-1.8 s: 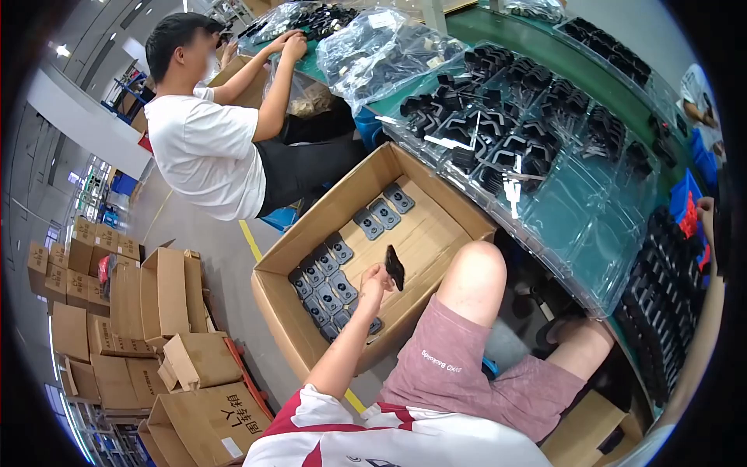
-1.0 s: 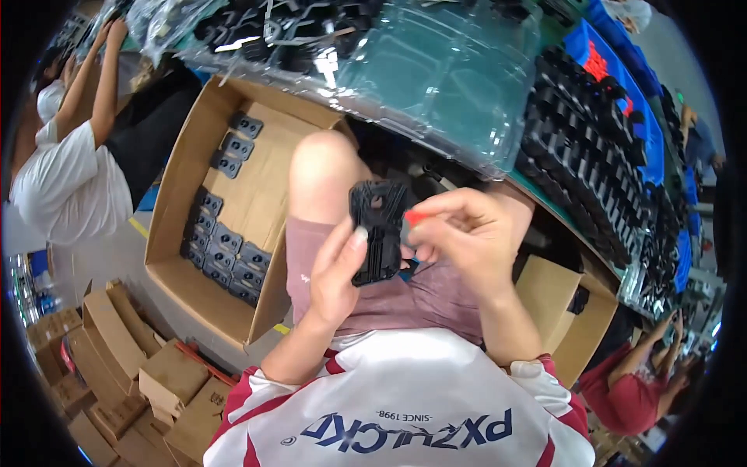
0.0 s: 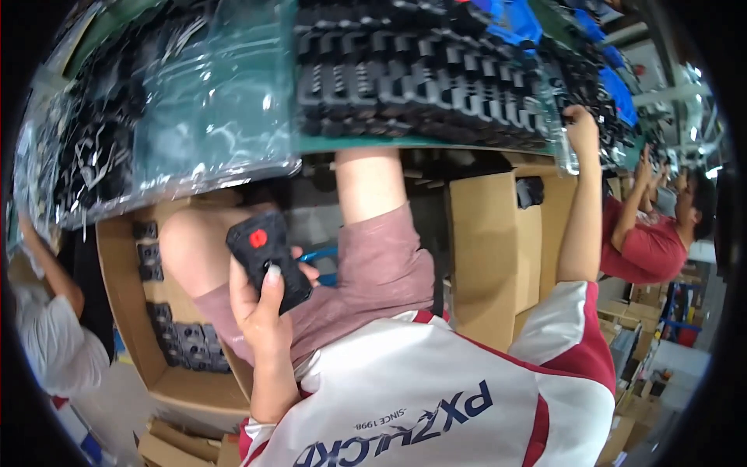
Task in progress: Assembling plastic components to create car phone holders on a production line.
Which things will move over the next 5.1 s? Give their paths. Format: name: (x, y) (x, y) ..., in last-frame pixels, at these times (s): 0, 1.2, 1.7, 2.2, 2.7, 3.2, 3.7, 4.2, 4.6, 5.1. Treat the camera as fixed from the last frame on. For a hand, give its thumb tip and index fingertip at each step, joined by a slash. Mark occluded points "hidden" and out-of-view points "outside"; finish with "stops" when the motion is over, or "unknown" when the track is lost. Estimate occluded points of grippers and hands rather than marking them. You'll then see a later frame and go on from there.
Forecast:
black plastic base plate: (268, 262) (265, 286) (267, 279) (263, 273) (188, 48) outside outside (259, 257) (262, 293) (290, 315)
small red plastic insert: (258, 238) (258, 263) (260, 256) (260, 254) (185, 17) outside outside (261, 233) (257, 272) (298, 290)
black corner claw with metal arm: (568, 119) (273, 247) (277, 238) (274, 237) outside outside outside (298, 218) (283, 252) (325, 284)
black corner claw with metal arm: hidden hidden hidden hidden hidden hidden hidden (356, 213) (322, 228) (263, 277)
left hand: (277, 272)/(261, 234) (230, 300)/(256, 249) (240, 287)/(256, 247) (267, 271)/(260, 256) (188, 32)/(196, 28) outside outside (264, 257)/(245, 221) (269, 298)/(263, 277) (287, 325)/(292, 305)
right hand: (572, 129)/(567, 114) (288, 242)/(269, 212) (286, 242)/(270, 189) (284, 255)/(262, 194) (327, 239)/(312, 193) (348, 248)/(333, 203) (337, 260)/(318, 222) (341, 224)/(351, 213) (331, 254)/(322, 234) (273, 260)/(262, 247)

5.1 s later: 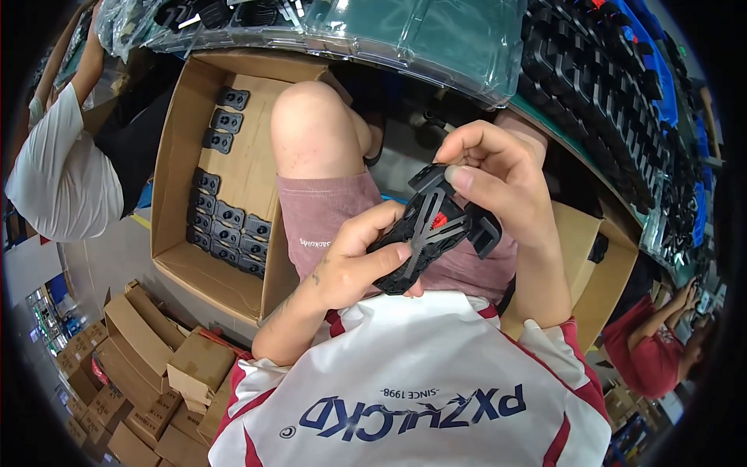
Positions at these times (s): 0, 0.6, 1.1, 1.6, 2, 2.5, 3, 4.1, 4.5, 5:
black plastic base plate: (414, 243) (420, 242) (423, 232) (440, 226) (420, 171) (408, 137) (398, 139) (402, 139) (406, 146) (386, 168)
small red plastic insert: (439, 219) (441, 218) (445, 211) (451, 197) (421, 129) (399, 89) (382, 79) (388, 101) (392, 108) (378, 138)
black corner claw with metal arm: (473, 226) (479, 226) (484, 221) (484, 190) (457, 97) (428, 51) (410, 33) (417, 67) (414, 82) (392, 124)
black corner claw with metal arm: (430, 187) (431, 183) (434, 176) (426, 175) (382, 102) (356, 62) (333, 52) (341, 84) (351, 92) (348, 123)
black bottom clamp with slotted metal plate: hidden hidden hidden hidden hidden (493, 211) (414, 201) (470, 268) (561, 214) (561, 227)
left hand: (407, 251)/(421, 233) (419, 250)/(426, 233) (424, 242)/(427, 224) (435, 211)/(442, 206) (413, 151)/(418, 152) (389, 113)/(393, 126) (356, 104)/(372, 101) (391, 126)/(394, 109) (387, 129)/(388, 115) (373, 151)/(376, 137)
right hand: (455, 174)/(447, 155) (447, 180)/(442, 158) (450, 179)/(440, 150) (543, 134)/(537, 97) (657, 70)/(660, 69) (516, 227)/(513, 229) (457, 220)/(446, 219) (470, 262)/(480, 262) (562, 230)/(551, 212) (567, 218)/(566, 208)

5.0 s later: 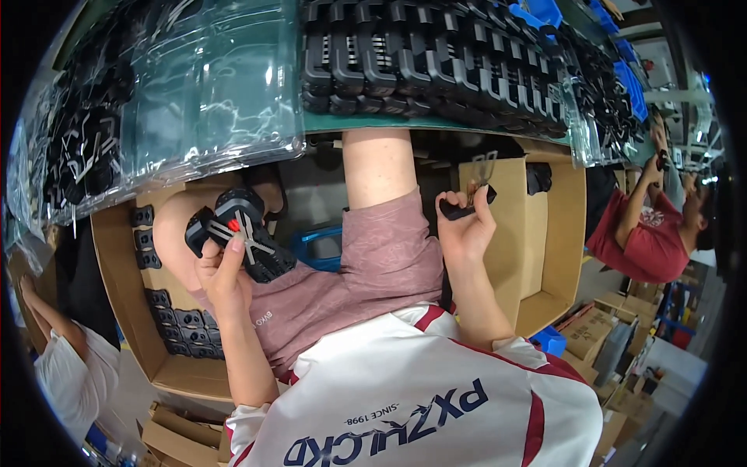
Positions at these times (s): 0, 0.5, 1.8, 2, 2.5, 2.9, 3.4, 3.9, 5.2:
black plastic base plate: (254, 248) (270, 244) (266, 265) (263, 259) (269, 260) (265, 247) (265, 251) (268, 251) (255, 248)
small red plastic insert: (235, 225) (260, 222) hidden hidden (250, 245) (246, 225) (244, 227) (251, 232) (239, 225)
black corner claw with metal arm: (240, 205) hidden (258, 243) (256, 238) (253, 224) (252, 207) (252, 209) (259, 213) (249, 208)
black corner claw with metal arm: (204, 228) hidden (221, 256) (221, 242) (217, 240) (216, 224) (214, 230) (221, 232) (213, 228)
black bottom clamp with slotted metal plate: (469, 198) (448, 171) (436, 169) (441, 174) (450, 168) (446, 198) (438, 190) (449, 168) (426, 220)
left hand: (236, 239)/(233, 226) (258, 237)/(255, 237) (274, 263)/(260, 248) (229, 253)/(223, 244) (243, 250)/(240, 231) (247, 242)/(233, 231) (249, 245)/(234, 238) (252, 244)/(236, 233) (247, 243)/(233, 250)
right hand: (471, 187)/(468, 176) (468, 160)/(463, 155) (472, 157)/(460, 152) (470, 157)/(462, 152) (469, 148)/(456, 154) (477, 176)/(443, 183) (470, 171)/(443, 173) (469, 157)/(457, 159) (453, 193)/(419, 198)

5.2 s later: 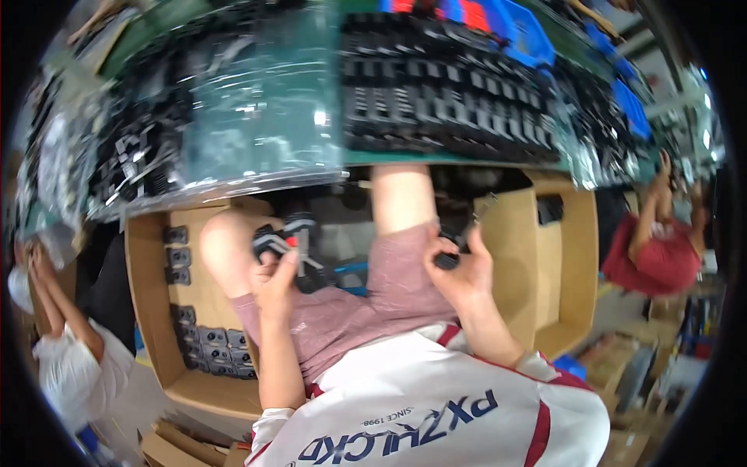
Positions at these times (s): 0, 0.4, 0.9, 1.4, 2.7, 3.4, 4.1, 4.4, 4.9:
black plastic base plate: (303, 263) (315, 265) (309, 250) (290, 228) (299, 232) (324, 255) (331, 275) (308, 289) (297, 283)
small red plastic insert: (292, 242) (307, 245) (291, 225) (266, 202) (282, 199) (309, 213) (315, 237) (291, 256) (275, 247)
black corner claw with metal arm: (302, 228) (318, 227) (299, 192) (273, 163) (297, 156) (335, 172) (341, 201) (312, 216) (287, 212)
black corner claw with metal arm: (267, 241) (284, 243) (263, 221) (235, 204) (245, 190) (256, 206) (263, 231) (243, 251) (228, 238)
black bottom clamp with slotted metal plate: (453, 248) (470, 225) (364, 277) (320, 261) (326, 276) (353, 305) (358, 322) (336, 336) (330, 329)
left hand: (296, 258)/(283, 262) (309, 260)/(308, 249) (294, 242)/(299, 253) (256, 242)/(269, 217) (313, 265)/(293, 227) (328, 296)/(278, 204) (319, 305)/(231, 225) (306, 327)/(227, 243) (296, 309)/(222, 230)
right hand: (476, 225)/(447, 229) (472, 226)/(484, 203) (358, 282)/(364, 262) (324, 302)/(310, 296) (319, 315)/(308, 306) (339, 265)/(323, 169) (502, 6)/(496, 3) (490, 18)/(489, 16) outside

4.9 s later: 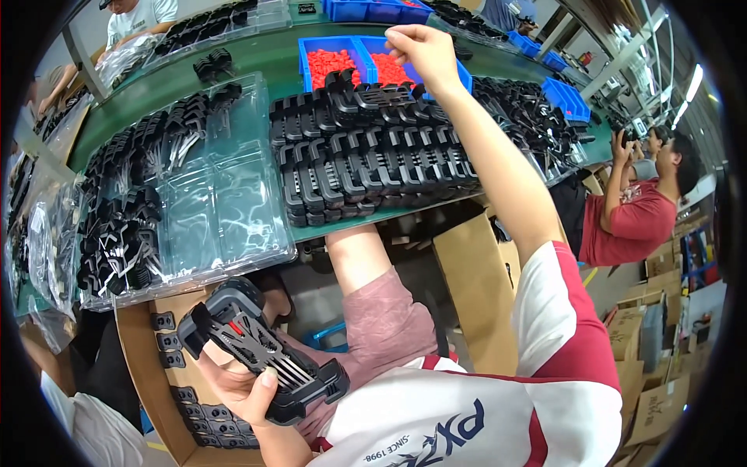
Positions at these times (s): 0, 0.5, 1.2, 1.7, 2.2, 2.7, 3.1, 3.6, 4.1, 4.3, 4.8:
black plastic base plate: (263, 354) (279, 349) (283, 340) (285, 339) (280, 347) (286, 332) (277, 327) (281, 338) (271, 334) (293, 337) (285, 321)
small red plastic insert: (237, 328) (257, 325) (261, 310) (264, 308) (257, 308) (259, 296) (258, 302) (264, 317) (261, 314) (263, 318) (269, 326)
black corner claw with metal arm: (239, 298) (261, 296) (264, 271) (258, 283) (259, 276) (259, 270) (260, 265) (272, 279) (272, 290) (312, 308) (306, 315)
black corner claw with metal arm: (198, 327) (219, 327) (229, 300) (238, 293) (240, 297) (242, 287) (227, 296) (242, 320) (236, 313) (239, 315) (245, 320)
black bottom clamp with slotted metal plate: (300, 385) (315, 378) (314, 381) (316, 382) (305, 380) (309, 367) (308, 371) (303, 370) (287, 365) (296, 368) (294, 373)
small red gear: (390, 46) (277, 334) (262, 337) (265, 351) (267, 344) (269, 330) (271, 335) (271, 345) (263, 338) (285, 343) (280, 348)
stack of black corner claws: (214, 65) (214, 65) (214, 65) (214, 65) (214, 65) (214, 65) (214, 65) (214, 65) (214, 65) (214, 65) (235, 54)
left hand: (266, 375)/(193, 321) (283, 365)/(212, 312) (285, 372)/(216, 314) (292, 367)/(219, 311) (289, 362)/(210, 321) (290, 344)/(213, 306) (282, 360)/(215, 307) (284, 361)/(202, 322) (275, 358)/(220, 316) (292, 356)/(251, 310) (280, 341)/(252, 301)
right hand: (392, 39)/(388, 36) (292, 333)/(268, 322) (274, 337)/(260, 330) (273, 350)/(269, 342) (278, 343)/(274, 337) (280, 326)/(276, 322) (285, 305)/(275, 277) (273, 362)/(265, 337) (239, 68)/(249, 68) (270, 52)/(257, 24) (255, 66)/(244, 46)

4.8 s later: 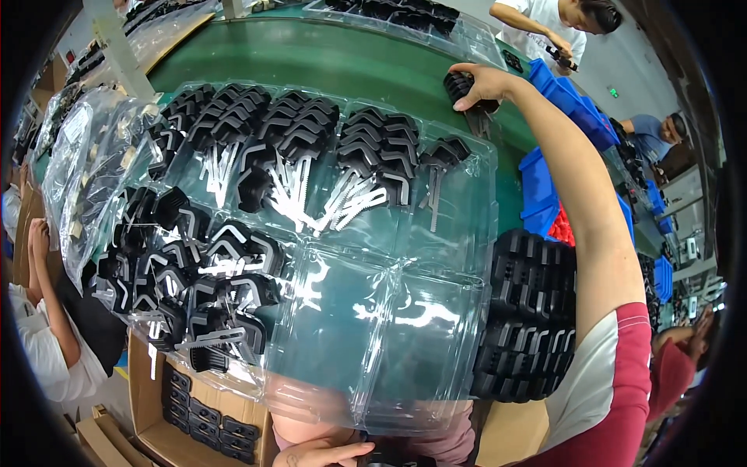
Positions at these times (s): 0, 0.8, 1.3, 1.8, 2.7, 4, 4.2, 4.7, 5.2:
black plastic base plate: (394, 460) (352, 463) (345, 457) outside outside outside outside outside outside
small red plastic insert: (362, 445) (358, 447) (347, 437) (347, 457) outside outside outside outside outside
black corner claw with metal arm: (404, 445) (382, 441) (368, 426) (369, 437) outside outside outside outside outside
black corner claw with metal arm: (338, 432) (339, 433) (327, 425) (314, 449) outside outside outside outside outside
small red gear: (361, 464) (343, 461) (336, 454) outside outside outside outside outside outside
stack of black corner claws: (469, 92) (662, 304) (634, 325) hidden hidden hidden hidden hidden hidden
left hand: (366, 460)/(374, 440) outside/(322, 416) outside/(309, 408) outside/(293, 439) outside outside outside outside outside
right hand: (460, 108)/(450, 71) (655, 313)/(668, 272) (622, 351)/(644, 312) (622, 225)/(620, 212) (648, 232)/(642, 214) outside outside outside outside

